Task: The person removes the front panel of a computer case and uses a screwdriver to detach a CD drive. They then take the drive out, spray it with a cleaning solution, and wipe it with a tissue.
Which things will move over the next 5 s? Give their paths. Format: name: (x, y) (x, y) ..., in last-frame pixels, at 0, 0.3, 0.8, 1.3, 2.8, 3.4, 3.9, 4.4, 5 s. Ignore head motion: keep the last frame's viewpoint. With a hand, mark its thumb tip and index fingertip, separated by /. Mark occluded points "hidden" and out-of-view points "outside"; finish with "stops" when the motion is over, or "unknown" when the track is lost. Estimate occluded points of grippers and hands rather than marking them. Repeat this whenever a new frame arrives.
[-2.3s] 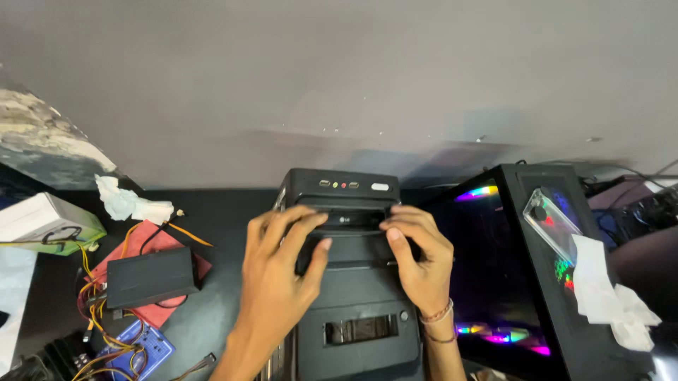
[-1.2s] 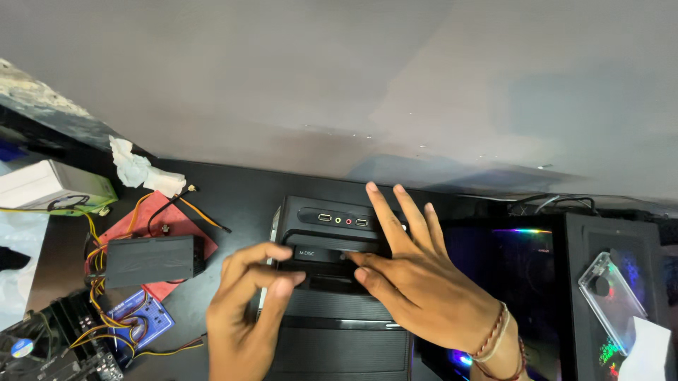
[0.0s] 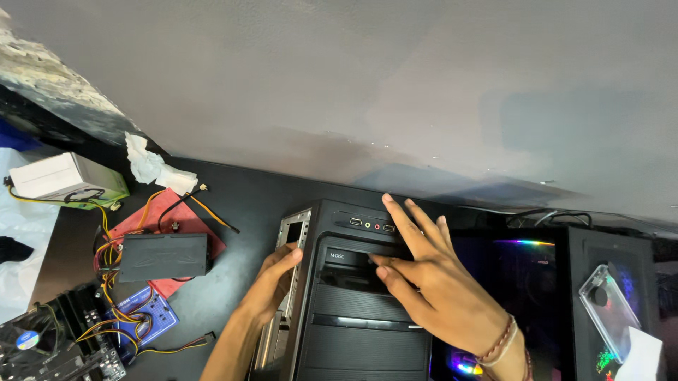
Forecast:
LG CD drive, silver with black faceplate: (366, 259) (369, 260) (373, 262) (381, 264) (368, 262) (372, 264) (371, 265) (364, 259) (359, 254)
left hand: (299, 259)/(305, 253) (278, 246)/(309, 247) (259, 271)/(281, 228) (291, 261)/(295, 237) (296, 254)/(318, 267) (297, 256)/(314, 268) (295, 257)/(311, 269) (293, 256)/(310, 271) (290, 255)/(312, 261)
right hand: (384, 278)/(367, 268) (386, 281)/(368, 270) (390, 280)/(372, 270) (396, 281)/(393, 264) (399, 318)/(416, 313) (426, 319)/(415, 306) (427, 317)/(417, 307) (423, 315)/(414, 307) (417, 303)/(409, 302)

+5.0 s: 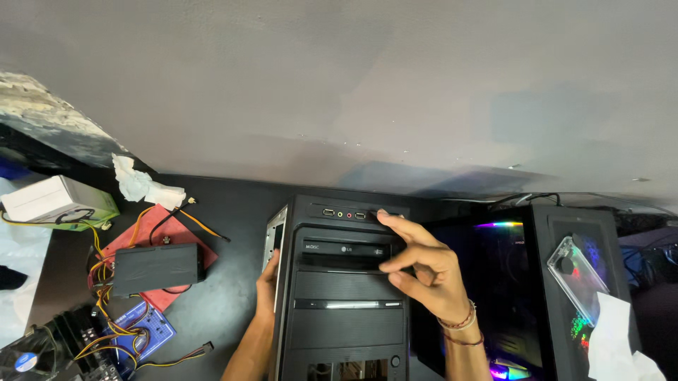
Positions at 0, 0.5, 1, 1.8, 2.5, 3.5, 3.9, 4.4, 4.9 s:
black computer case front panel: (347, 347) (347, 347) (347, 347) (347, 347) (347, 347) (332, 342) (331, 351) (339, 341) (329, 341)
left hand: (280, 255)/(301, 259) (259, 272)/(261, 250) outside/(260, 361) outside outside outside outside outside outside
right hand: (390, 278)/(384, 279) (368, 277)/(362, 257) outside/(335, 380) outside outside outside outside outside outside

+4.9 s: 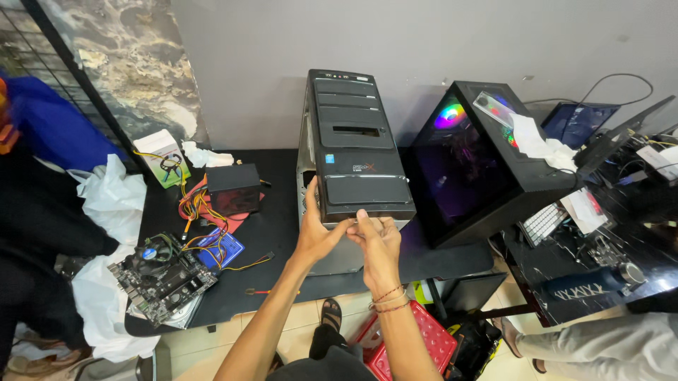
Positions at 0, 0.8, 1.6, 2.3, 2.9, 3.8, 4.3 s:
black computer case front panel: (357, 138) (361, 138) (375, 112) (376, 97) (390, 80) (407, 97) (408, 110)
left hand: (356, 228)/(318, 182) (351, 227)/(321, 186) (355, 225)/(330, 181) (333, 159)/(319, 134) (337, 88)/(337, 60) (370, 71)/(387, 48) (392, 75)/(409, 63)
right hand: (361, 219)/(368, 223) (351, 219)/(358, 223) (388, 163)/(381, 176) (396, 126)/(387, 141) (405, 82)/(387, 91) (485, 97)/(430, 111) (469, 135)/(433, 136)

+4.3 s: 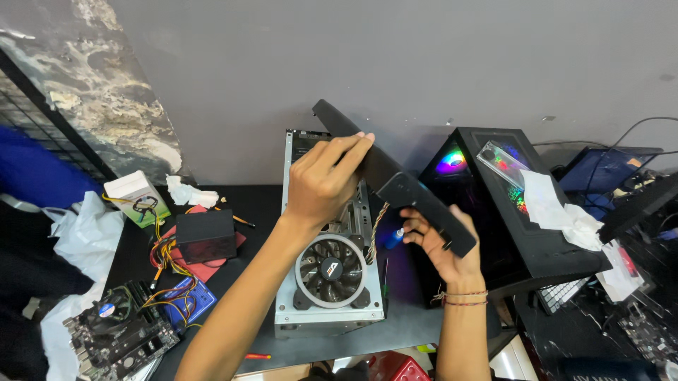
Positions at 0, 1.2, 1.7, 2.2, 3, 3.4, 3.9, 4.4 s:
black computer case front panel: (390, 175) (369, 196) (369, 194) (378, 208) (383, 217) (387, 216) (391, 215) (388, 196)
left hand: (354, 155)/(372, 144) (356, 249)/(356, 183) (362, 259)/(370, 215) (367, 258)/(368, 238) (371, 248)/(372, 235) (379, 252)/(378, 243) (369, 236)/(368, 233) (333, 171)/(337, 169)
right hand: (458, 217)/(415, 212) (390, 217)/(393, 228) (374, 205)/(374, 225) (389, 228)/(375, 246) (397, 221)/(376, 241) (403, 213)/(387, 212) (408, 208)/(403, 196) (386, 194)/(384, 183)

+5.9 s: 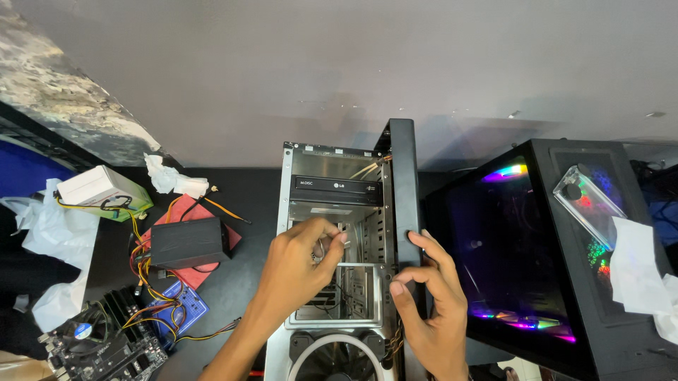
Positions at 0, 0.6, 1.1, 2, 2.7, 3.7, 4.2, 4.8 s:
black computer case front panel: (408, 252) (423, 265) stops
LG CD drive, silver with black faceplate: (336, 194) (336, 194) (332, 192) (346, 185) (328, 174) (349, 167) (362, 195) (368, 233)
left hand: (341, 244)/(337, 251) (325, 224)/(319, 173) (301, 211)/(308, 179) (312, 215)/(306, 149) (287, 204)/(285, 170) (303, 195)/(299, 151) (310, 224)/(308, 192) (312, 271)/(272, 215)
right hand: (398, 289)/(394, 289) (374, 230)/(370, 210) (362, 213)/(353, 175) (366, 207)/(364, 171) (354, 199)/(345, 160) (390, 191)/(389, 148) (409, 245)/(408, 201) (421, 311)/(434, 327)

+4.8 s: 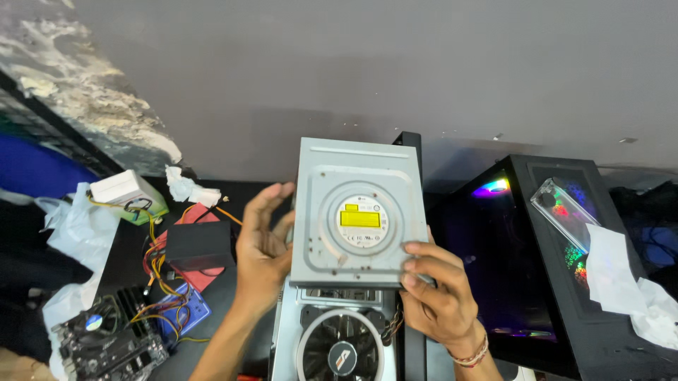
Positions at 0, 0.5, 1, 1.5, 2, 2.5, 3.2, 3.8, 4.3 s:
LG CD drive, silver with black faceplate: (358, 214) (335, 276) outside outside outside outside outside outside outside
left hand: (309, 249)/(278, 197) (271, 311)/(262, 255) outside/(118, 366) outside outside outside outside outside outside
right hand: (402, 282)/(410, 289) (390, 338)/(402, 351) outside outside outside outside outside outside outside

